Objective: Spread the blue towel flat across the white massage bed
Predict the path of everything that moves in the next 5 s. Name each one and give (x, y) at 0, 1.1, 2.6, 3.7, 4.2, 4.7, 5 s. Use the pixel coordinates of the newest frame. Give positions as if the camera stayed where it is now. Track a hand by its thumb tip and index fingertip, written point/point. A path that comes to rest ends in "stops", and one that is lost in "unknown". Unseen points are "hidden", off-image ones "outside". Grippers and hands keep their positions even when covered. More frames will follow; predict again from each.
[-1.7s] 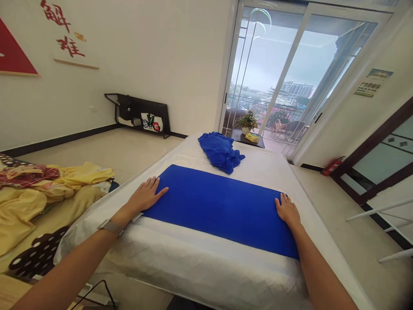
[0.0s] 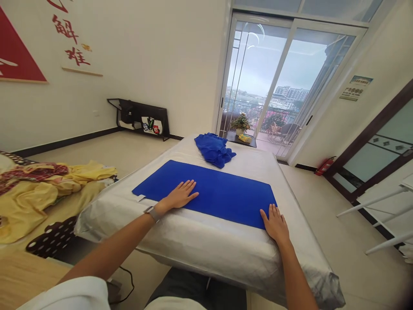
left hand: (197, 194)/(196, 183) (161, 184)/(155, 175) (213, 207)/(218, 193) (158, 189)/(158, 180) (155, 192)/(161, 185) (151, 192)/(160, 187) (180, 189)/(181, 181)
right hand: (262, 211)/(272, 205) (262, 212)/(272, 205) (246, 212)/(253, 204) (245, 206)/(247, 199) (214, 193)/(221, 187) (262, 206)/(269, 200) (261, 206)/(268, 200)

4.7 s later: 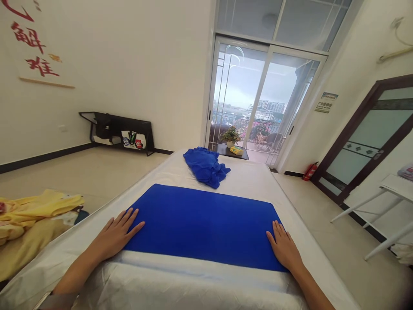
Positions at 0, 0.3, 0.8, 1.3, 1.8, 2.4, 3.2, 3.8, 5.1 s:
left hand: (127, 232)/(140, 222) (167, 223)/(168, 211) (201, 220)/(201, 206) (157, 198)/(151, 190) (157, 198)/(152, 190) (154, 200)/(150, 191) (216, 203)/(213, 195) (165, 190)/(163, 184) (164, 192)/(164, 185)
right hand: (268, 233)/(274, 222) (267, 233)/(273, 222) (267, 234)/(273, 223) (269, 234)/(274, 223) (203, 205)/(210, 197) (261, 208)/(267, 204) (262, 208)/(268, 204) (263, 208)/(270, 204) (252, 207)/(258, 201)

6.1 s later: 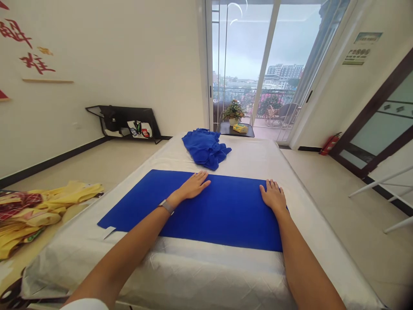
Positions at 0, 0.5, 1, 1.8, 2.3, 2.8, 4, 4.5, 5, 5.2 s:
left hand: (208, 183)/(208, 175) (189, 179)/(186, 171) (166, 172)/(165, 168) (165, 175)/(167, 169) (161, 171)/(162, 168) (207, 187)/(209, 178) (166, 176)/(165, 170) (165, 176)/(165, 170) (163, 178)/(166, 171) (162, 178)/(166, 172)
right hand: (261, 186)/(268, 180) (261, 186)/(268, 180) (263, 186)/(270, 180) (220, 184)/(226, 176) (261, 186)/(268, 180) (261, 186)/(267, 180) (264, 187)/(270, 180) (203, 184)/(211, 177) (257, 187)/(266, 182) (265, 188)/(274, 183)

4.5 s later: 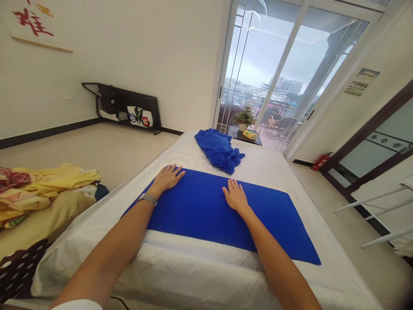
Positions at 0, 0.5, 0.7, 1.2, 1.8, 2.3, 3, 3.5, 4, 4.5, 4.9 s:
left hand: (183, 174)/(181, 167) (180, 176)/(181, 168) (179, 176)/(181, 169) (202, 178)/(200, 170) (189, 182)/(186, 173) (178, 177)/(174, 169) (180, 176)/(174, 169) (179, 177)/(174, 169) (194, 181)/(194, 171) (222, 216)/(220, 198) (171, 194)/(165, 181)
right hand: (224, 188)/(229, 181) (273, 197)/(278, 192) (279, 198)/(285, 194) unknown

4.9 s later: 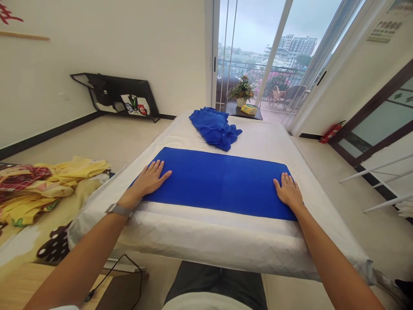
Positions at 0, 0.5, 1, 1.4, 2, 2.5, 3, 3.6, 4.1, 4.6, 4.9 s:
left hand: (169, 172)/(162, 161) (168, 173)/(163, 162) (167, 174)/(164, 163) (184, 178)/(185, 166) (184, 189)/(186, 178) (161, 185)/(159, 173) (160, 185)/(158, 173) (154, 184)/(157, 176) (225, 187)/(222, 172) (178, 156)/(170, 150) (178, 153)/(170, 149)
right hand: (275, 179)/(284, 174) (219, 187)/(227, 175) (261, 193)/(269, 183) (273, 195)/(282, 186) (273, 196)/(281, 186) (268, 194)/(271, 184) (224, 186)/(232, 175) (280, 191)/(289, 183) stops

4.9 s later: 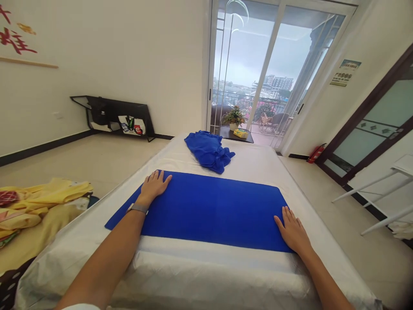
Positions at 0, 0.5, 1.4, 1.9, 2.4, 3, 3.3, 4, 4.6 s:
left hand: (170, 178)/(162, 173) (183, 181)/(181, 174) (180, 182)/(180, 175) (213, 185)/(211, 178) (195, 183)/(192, 174) (169, 177)/(166, 170) (170, 177)/(167, 170) (171, 177)/(168, 170) (172, 181)/(173, 173)
right hand: (277, 219)/(284, 209) (220, 190)/(224, 182) (266, 193)/(272, 188) (266, 193)/(272, 188) (266, 193)/(272, 188) (267, 193)/(274, 188) (267, 193)/(274, 188) (215, 188)/(222, 181) (266, 192)/(274, 187)

